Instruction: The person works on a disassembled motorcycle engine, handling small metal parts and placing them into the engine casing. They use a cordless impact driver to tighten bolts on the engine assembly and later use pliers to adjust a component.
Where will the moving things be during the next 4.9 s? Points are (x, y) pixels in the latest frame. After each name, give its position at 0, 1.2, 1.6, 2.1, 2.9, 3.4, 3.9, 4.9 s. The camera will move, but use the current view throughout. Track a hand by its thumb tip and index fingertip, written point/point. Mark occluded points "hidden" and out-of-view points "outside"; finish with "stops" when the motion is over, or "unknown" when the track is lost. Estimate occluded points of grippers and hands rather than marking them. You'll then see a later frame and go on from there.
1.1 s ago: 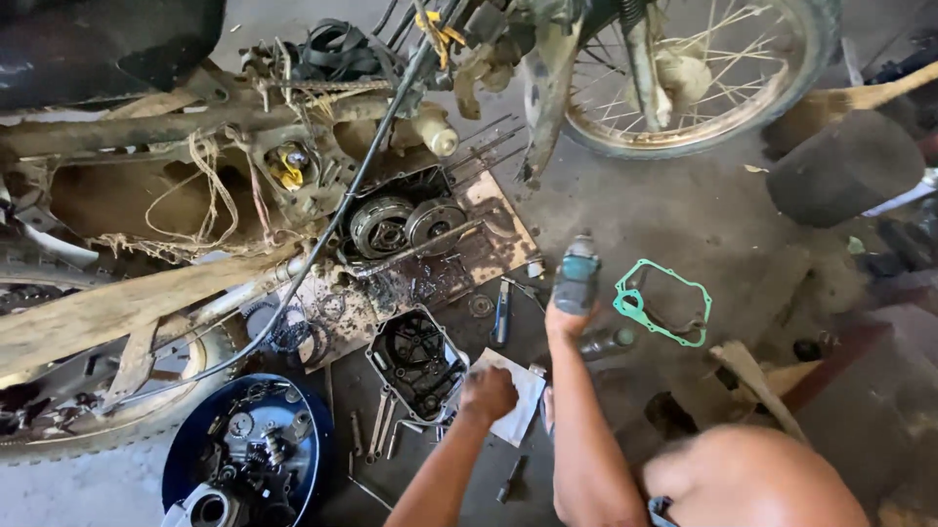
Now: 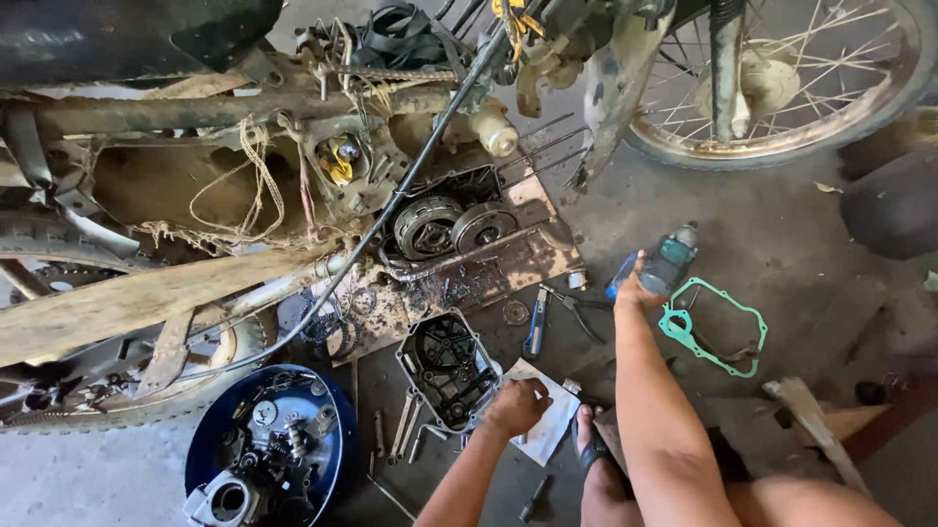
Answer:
teal cordless impact driver: (663, 265) (641, 260) stops
small round metal cover plate: (514, 312) (514, 312) (514, 312) (514, 311) (413, 351) (386, 336) (429, 331) (457, 287)
blue utility knife: (536, 324) (536, 324) hidden hidden (539, 304) (526, 340) (540, 317) (489, 298)
left hand: (549, 400)/(543, 394) (398, 315)/(408, 320) (403, 329)/(414, 334) (419, 334)/(429, 344) (400, 319)/(457, 308) (384, 309)/(435, 284) (423, 303)/(449, 295) (469, 290)/(470, 282)
right hand: (659, 258)/(674, 257) (536, 305)/(546, 297) (513, 315)/(524, 301) (520, 310)/(531, 299) (522, 305)/(545, 304) (525, 317)/(532, 330) (527, 328)/(533, 321) (487, 311)/(489, 286)

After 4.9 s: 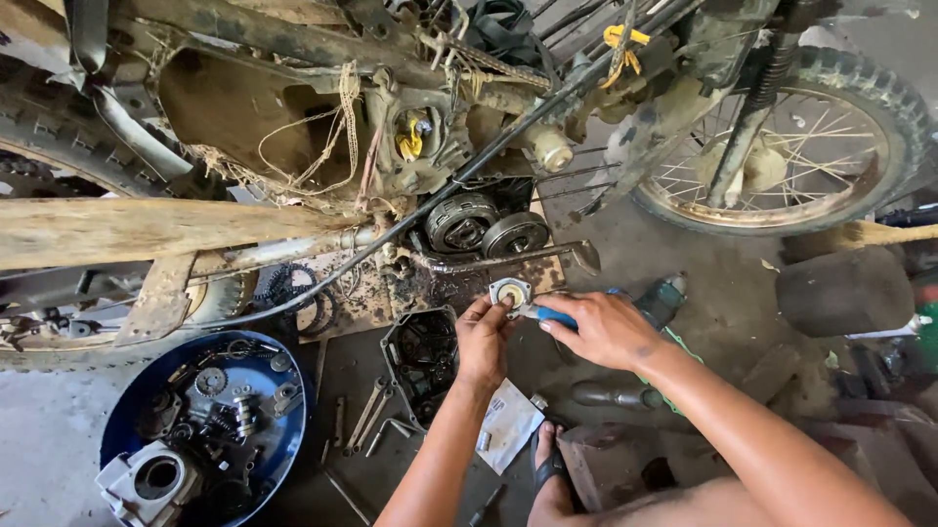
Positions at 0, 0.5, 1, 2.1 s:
small round metal cover plate: (510, 296) (515, 304) (520, 309) (535, 305)
blue utility knife: (550, 315) (556, 310) (558, 314) (580, 317)
left hand: (506, 300)/(507, 293) (508, 308)/(515, 298) (514, 312)/(523, 299) (535, 312)/(537, 295)
right hand: (544, 327)/(541, 302) (550, 318)/(549, 296) (552, 325)/(551, 302) (570, 329)/(564, 308)

